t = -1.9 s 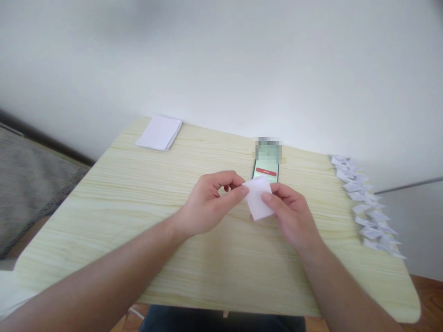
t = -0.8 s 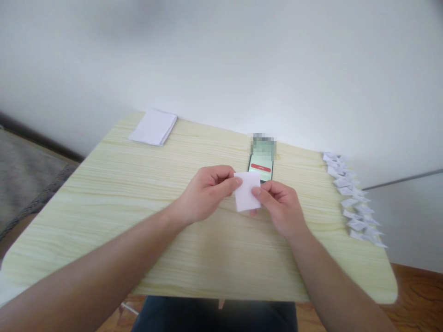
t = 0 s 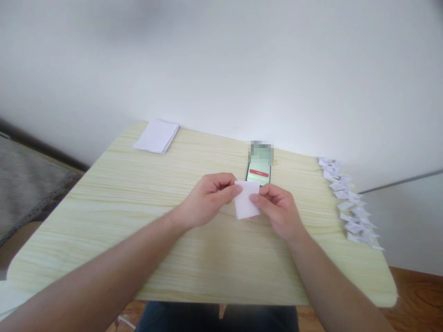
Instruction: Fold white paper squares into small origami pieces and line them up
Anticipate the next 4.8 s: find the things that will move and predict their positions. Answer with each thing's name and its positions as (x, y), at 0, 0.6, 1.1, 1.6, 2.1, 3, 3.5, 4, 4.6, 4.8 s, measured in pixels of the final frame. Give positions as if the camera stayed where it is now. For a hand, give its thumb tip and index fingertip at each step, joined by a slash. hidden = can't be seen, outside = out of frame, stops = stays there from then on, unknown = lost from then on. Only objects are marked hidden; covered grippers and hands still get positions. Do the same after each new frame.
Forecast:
small folded white paper: (247, 200) (251, 198) (251, 198) (250, 196) (254, 191) (251, 202) stops
left hand: (242, 188)/(232, 200) (245, 193)/(249, 193) (242, 194)/(250, 196) (242, 192)/(249, 192) (240, 202)/(250, 201) (249, 199)/(247, 201) stops
right hand: (252, 198)/(254, 202) (258, 194)/(257, 192) (260, 193)/(257, 192) (262, 193)/(256, 191) (258, 190)/(257, 191) (252, 199)/(255, 200) (255, 198)/(254, 199) (255, 197)/(254, 199) stops

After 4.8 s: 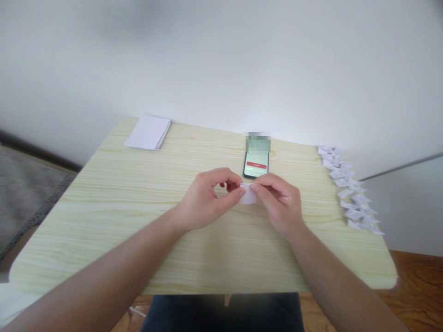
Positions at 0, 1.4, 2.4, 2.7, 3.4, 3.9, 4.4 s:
small folded white paper: (248, 195) (246, 197) (245, 192) (245, 190) (251, 184) (241, 233) (238, 235)
left hand: (244, 191)/(242, 192) (244, 190)/(239, 196) (244, 187)/(229, 201) (243, 186)/(231, 201) (245, 192)/(242, 193) (234, 232)/(239, 226) (222, 250)/(233, 250)
right hand: (254, 187)/(252, 190) (252, 190)/(250, 191) (253, 185)/(250, 190) (254, 183)/(251, 189) (253, 192)/(250, 191) (248, 244)/(237, 246) (248, 257)/(239, 255)

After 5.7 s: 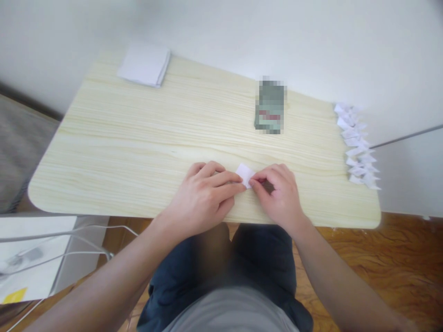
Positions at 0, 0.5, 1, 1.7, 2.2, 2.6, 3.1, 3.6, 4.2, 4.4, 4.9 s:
small folded white paper: (244, 175) (247, 177) (244, 186) (245, 190) (246, 189) (248, 186) (249, 184) (247, 184) (246, 186) stops
left hand: (232, 193)/(247, 190) (235, 196)/(248, 194) (236, 213)/(251, 203) (231, 208)/(244, 199) (236, 199)/(241, 197) (240, 191)/(240, 190) stops
right hand: (253, 181)/(254, 183) (255, 181)/(261, 178) (258, 186)/(260, 186) (254, 195)/(255, 187) (253, 197)/(252, 191) (250, 197)/(249, 198) (249, 195)/(249, 197) (248, 195)/(248, 194) (252, 194)/(249, 188) stops

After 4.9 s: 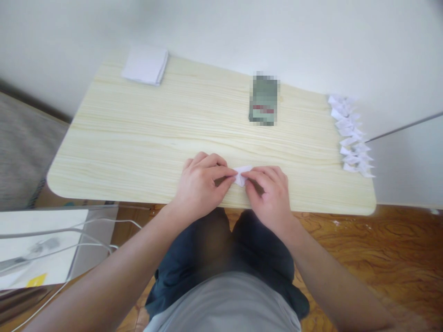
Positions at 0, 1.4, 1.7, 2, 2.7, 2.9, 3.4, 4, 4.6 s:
left hand: (233, 177)/(236, 175) (231, 176)/(234, 175) (232, 176)/(235, 176) (232, 176)/(234, 177) (232, 177)/(235, 180) (231, 177)/(235, 180) (227, 175)/(236, 178) (222, 178)/(234, 180) (225, 183)/(236, 180)
right hand: (249, 181)/(243, 177) (245, 184)/(242, 179) (245, 183)/(242, 178) (245, 183)/(242, 178) (242, 180)/(242, 179) (242, 181)/(242, 179) (242, 184)/(242, 178) (243, 185)/(240, 183) (245, 192)/(238, 185)

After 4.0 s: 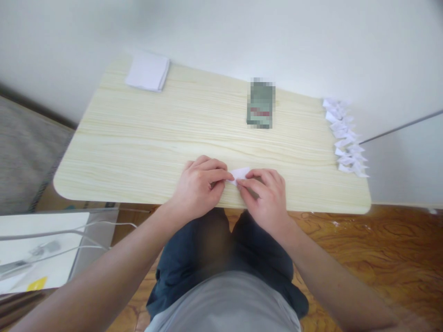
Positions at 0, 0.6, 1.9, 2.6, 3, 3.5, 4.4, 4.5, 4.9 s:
small folded white paper: (239, 174) (240, 175) (260, 86) outside outside outside outside outside outside
left hand: (222, 179)/(233, 181) (224, 184)/(235, 181) (265, 41)/(264, 51) outside outside outside outside outside outside
right hand: (242, 186)/(238, 184) (243, 193)/(237, 185) (269, 70)/(270, 62) outside outside outside outside outside outside

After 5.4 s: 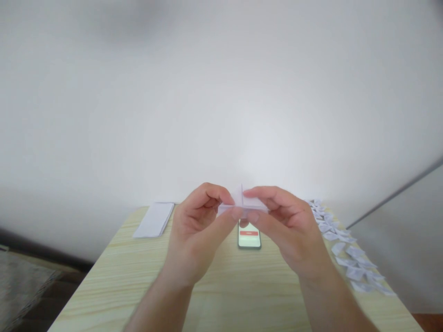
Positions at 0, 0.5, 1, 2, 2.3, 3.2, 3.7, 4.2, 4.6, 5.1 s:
small folded white paper: (242, 203) (243, 204) (245, 208) (246, 203) (246, 205) (241, 201) (243, 220) (244, 200) stops
left hand: (241, 209)/(234, 206) (240, 209)/(230, 209) (236, 212)/(232, 211) (243, 209)/(241, 219) (242, 209)/(238, 225) (230, 200)/(231, 218) (240, 214)/(237, 222) (241, 207)/(238, 210) (236, 208)/(233, 196) (239, 215)/(234, 208)
right hand: (249, 214)/(245, 199) (248, 211)/(255, 210) (249, 210)/(258, 213) (250, 208)/(254, 197) (248, 210)/(249, 218) (255, 200)/(255, 209) (250, 211)/(253, 220) (246, 214)/(248, 210) (253, 207)/(254, 206) (253, 216)/(256, 205)

